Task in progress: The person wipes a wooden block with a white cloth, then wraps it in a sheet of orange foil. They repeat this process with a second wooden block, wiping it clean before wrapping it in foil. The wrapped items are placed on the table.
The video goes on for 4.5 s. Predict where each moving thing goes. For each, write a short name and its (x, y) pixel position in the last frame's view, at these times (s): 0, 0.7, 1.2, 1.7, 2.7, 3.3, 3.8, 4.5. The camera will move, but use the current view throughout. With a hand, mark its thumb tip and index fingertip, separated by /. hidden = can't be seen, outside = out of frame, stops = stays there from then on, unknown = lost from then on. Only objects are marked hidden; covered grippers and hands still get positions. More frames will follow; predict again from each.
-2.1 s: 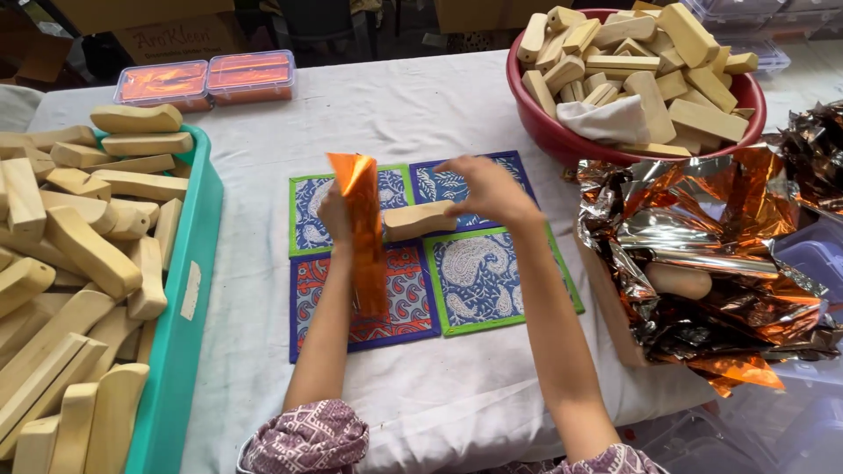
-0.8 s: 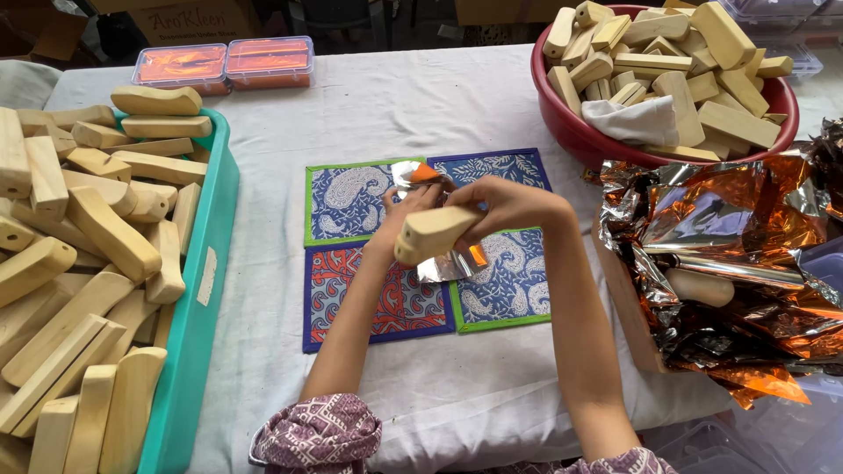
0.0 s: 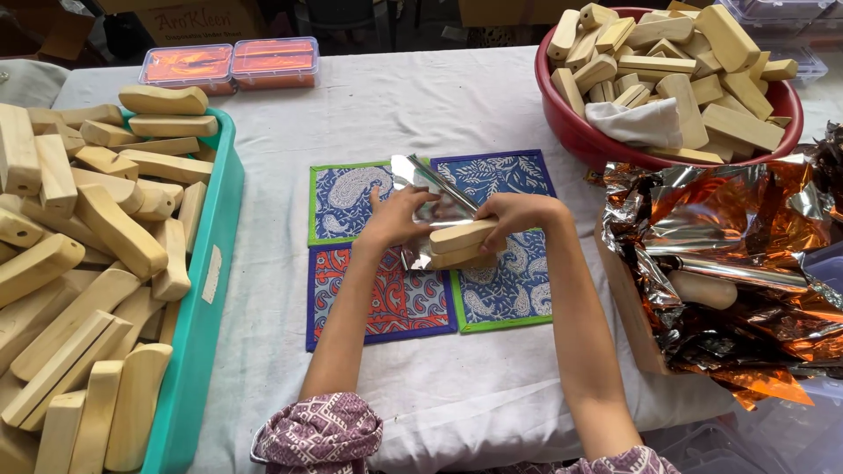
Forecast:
orange foil sheet: (435, 204) (440, 190) (440, 190) (440, 190) (433, 194) (441, 184) (439, 188) (444, 213)
stacked pair of wooden blocks: (465, 244) (457, 239) (454, 240) (452, 242) (464, 229) (468, 226) (460, 232) (448, 238)
left hand: (435, 238)/(436, 194) (443, 254)/(444, 221) (437, 254)/(437, 220) (430, 262)/(430, 228) (449, 252)/(451, 231) (446, 255)/(453, 227) (453, 266)/(451, 213) (439, 252)/(437, 236)
right hand: (485, 252)/(479, 237) (480, 248)/(467, 222) (480, 254)/(470, 222) (479, 258)/(470, 226) (475, 249)/(465, 221) (474, 253)/(459, 215) (469, 254)/(457, 209) (466, 247)/(456, 234)

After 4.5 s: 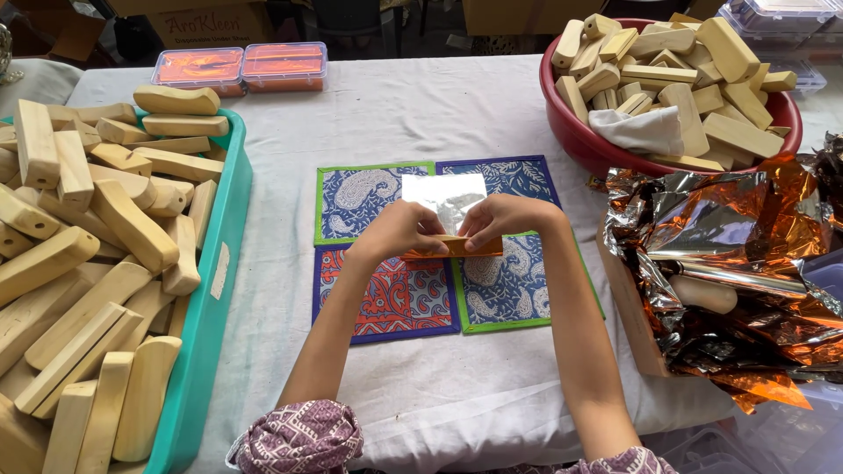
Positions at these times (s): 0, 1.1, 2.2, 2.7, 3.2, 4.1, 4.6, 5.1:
left hand: (444, 253)/(441, 237) (456, 254)/(451, 237) (446, 229)/(446, 222) (441, 252)/(438, 222) (441, 247)/(437, 210) (429, 196)/(390, 173) (435, 214)/(404, 174) (434, 213)/(408, 171)
right hand: (470, 249)/(460, 236) (469, 236)/(468, 232) (466, 248)/(459, 219) (462, 245)/(458, 214) (462, 236)/(456, 213) (461, 236)/(456, 215) (462, 235)/(457, 215) (456, 217)/(463, 191)

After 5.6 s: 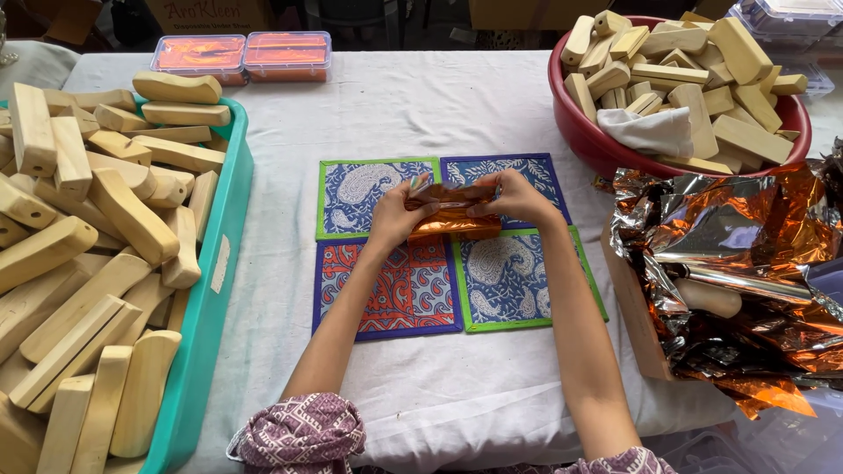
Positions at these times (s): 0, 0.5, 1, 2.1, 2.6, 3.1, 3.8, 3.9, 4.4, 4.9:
left hand: (439, 208)/(424, 173) (456, 222)/(450, 180) (448, 229)/(451, 212) (439, 210)/(433, 205) (440, 226)/(434, 208) (438, 221)/(432, 209) stops
right hand: (471, 214)/(465, 195) (471, 215)/(468, 205) (474, 211)/(465, 201) (467, 206)/(463, 203) (468, 206)/(465, 198) (474, 176)/(490, 161) (474, 180)/(477, 163) (464, 192)/(463, 182) (472, 201)/(481, 162) (458, 219)/(451, 203)

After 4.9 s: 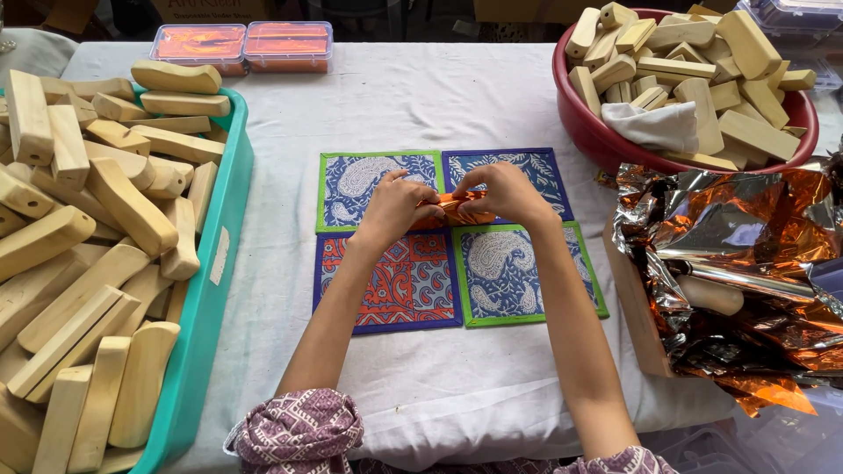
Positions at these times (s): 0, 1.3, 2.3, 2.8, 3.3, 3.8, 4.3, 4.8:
left hand: (441, 214)/(436, 202) (437, 207)/(435, 200) (419, 185)/(409, 165) (436, 204)/(430, 203) (429, 199)/(425, 200) (449, 231)/(434, 191) (432, 200)/(428, 196) (431, 208)/(435, 158)
right hand: (462, 213)/(456, 198) (451, 204)/(445, 183) (454, 205)/(450, 194) (453, 198)/(453, 194) (454, 234)/(433, 181) (450, 231)/(445, 187) (456, 232)/(441, 188) (448, 218)/(451, 173)

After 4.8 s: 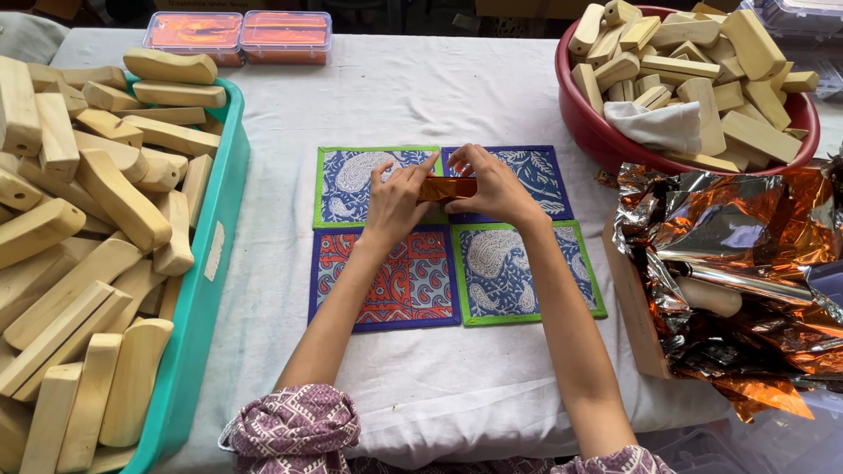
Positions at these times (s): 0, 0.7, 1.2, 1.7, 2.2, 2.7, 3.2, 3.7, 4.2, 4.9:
orange foil sheet: (445, 190) (448, 200) (450, 204) (445, 207) (446, 193) (452, 193) (451, 190) (450, 191) (439, 182) (290, 155)
left hand: (432, 202)/(437, 151) (440, 200)/(438, 196) (442, 207)/(448, 192) (440, 198)/(441, 192) (436, 212)/(437, 181) (435, 203)/(433, 185) (436, 202)/(434, 187) (435, 201)/(434, 186) (419, 194)/(419, 180) (275, 154)/(271, 161)
right hand: (450, 212)/(453, 166) (456, 208)/(452, 196) (458, 200)/(457, 193) (453, 197)/(450, 184) (452, 184)/(438, 158) (464, 159)/(467, 153) (473, 173)/(495, 131) (480, 160)/(495, 158) (480, 162)/(497, 154) (479, 158)/(495, 140)

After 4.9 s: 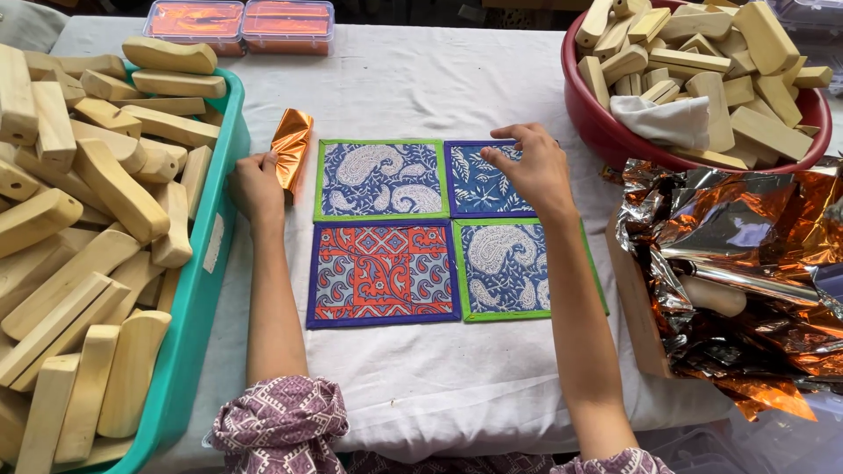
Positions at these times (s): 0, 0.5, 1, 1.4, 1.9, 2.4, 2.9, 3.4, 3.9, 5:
white cloth: (663, 121) (663, 121) (663, 121) (655, 112) (504, 145) (473, 202) (478, 202) (405, 175) (414, 175) (416, 176)
flat wooden block: (711, 109) (711, 109) (711, 109) (711, 109) (711, 109) (711, 109) (709, 100) (471, 178) (473, 211) (473, 211)
wooden block: (624, 65) (624, 65) (624, 65) (624, 65) (624, 65) (624, 65) (624, 65) (624, 65) hidden (572, 40)
left hand: (275, 150)/(271, 158) (258, 136)/(243, 124) (459, 207)/(450, 177) (459, 208)/(455, 184) (463, 200)/(444, 157) (439, 192)/(451, 180) (442, 192)/(454, 183) (408, 161)/(395, 158) (413, 165)/(404, 158) (419, 167)/(402, 159)
right hand: (481, 155)/(496, 136) (476, 158)/(490, 140) (475, 180)/(479, 160) (641, 113)/(628, 72) (523, 131)/(514, 104) (561, 103)/(602, 65) (703, 132)/(744, 96) (487, 195)/(468, 180) (592, 68)/(615, 31) (583, 18)/(598, 7)

